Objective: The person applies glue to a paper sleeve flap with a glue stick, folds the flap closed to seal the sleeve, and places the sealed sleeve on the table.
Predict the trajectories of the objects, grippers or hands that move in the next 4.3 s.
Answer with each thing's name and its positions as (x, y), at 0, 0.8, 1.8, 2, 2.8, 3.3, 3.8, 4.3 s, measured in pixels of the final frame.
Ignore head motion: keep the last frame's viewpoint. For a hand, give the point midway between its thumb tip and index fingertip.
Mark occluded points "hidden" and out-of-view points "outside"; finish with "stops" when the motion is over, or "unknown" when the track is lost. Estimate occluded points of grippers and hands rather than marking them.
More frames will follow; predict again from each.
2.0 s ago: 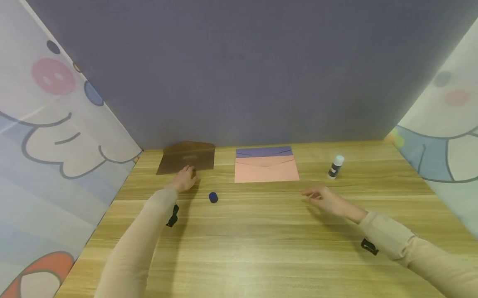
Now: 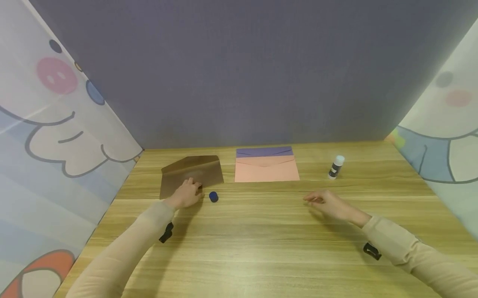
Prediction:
gold-brown paper envelope: (192, 176) (193, 177) (195, 178) (195, 178) (192, 169) (198, 163) (220, 165) (245, 178)
left hand: (198, 191) (170, 171) (163, 174) (162, 175) (155, 160) (160, 151) (185, 150) (211, 158)
right hand: (310, 205) (312, 206) (313, 207) (313, 207) (313, 205) (314, 205) (315, 202) (320, 196)

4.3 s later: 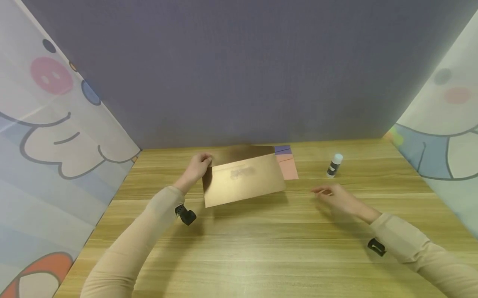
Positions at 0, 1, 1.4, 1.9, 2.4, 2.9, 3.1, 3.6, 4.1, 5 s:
gold-brown paper envelope: (243, 178) (270, 206) (273, 214) (271, 219) stops
left hand: (209, 158) (240, 182) (246, 188) (244, 194) (241, 199) (241, 197) (243, 210) (242, 222) (244, 219) (245, 214)
right hand: (318, 195) (320, 191) (319, 191) (319, 193) (317, 195) (307, 203) (302, 208) (294, 214) stops

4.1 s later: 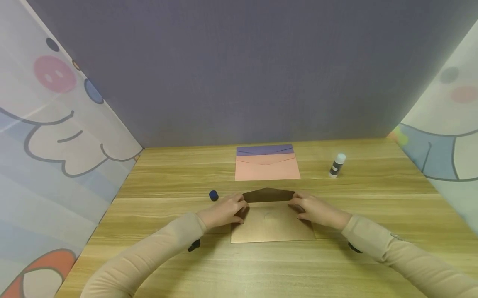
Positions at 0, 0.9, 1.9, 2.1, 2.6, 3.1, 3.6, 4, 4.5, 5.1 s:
glue stick: (337, 166) (337, 166) (337, 166) (337, 166) (337, 166) (337, 165) (338, 165) (333, 164) (316, 167) (291, 180)
right hand: (295, 214) (297, 211) (300, 206) (309, 198) (334, 181) unknown

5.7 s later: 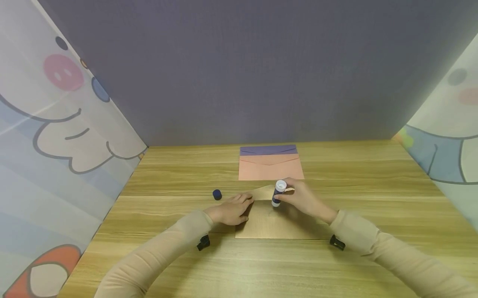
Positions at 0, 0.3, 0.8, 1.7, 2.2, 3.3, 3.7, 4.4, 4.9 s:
glue stick: (279, 193) (273, 197) (267, 203) (269, 203) (278, 203) (281, 203) (271, 204) (264, 204) (274, 204)
right hand: (276, 196) (270, 201) (263, 207) (266, 208) (275, 208) (279, 209) (268, 210) (261, 210) (271, 210)

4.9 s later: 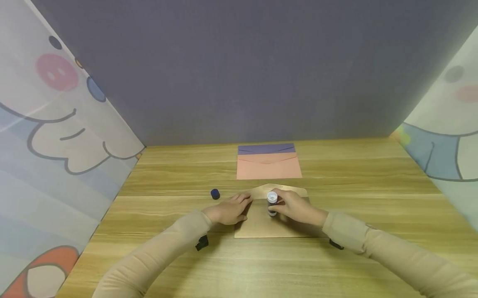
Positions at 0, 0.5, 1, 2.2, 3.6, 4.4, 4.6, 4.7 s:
glue stick: (272, 204) (285, 203) (293, 203) (298, 205) (340, 170) stops
right hand: (269, 209) (282, 210) (295, 208) (307, 204) (344, 170) (344, 172) stops

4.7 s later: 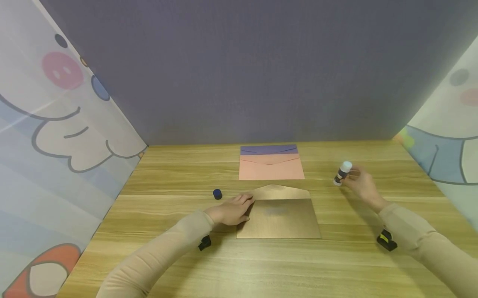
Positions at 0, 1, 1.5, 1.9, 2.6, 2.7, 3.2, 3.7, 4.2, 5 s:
right hand: (351, 175) (324, 184) (304, 197) (301, 205) (301, 204) (301, 204) (300, 205) (299, 211) (299, 215) (297, 216)

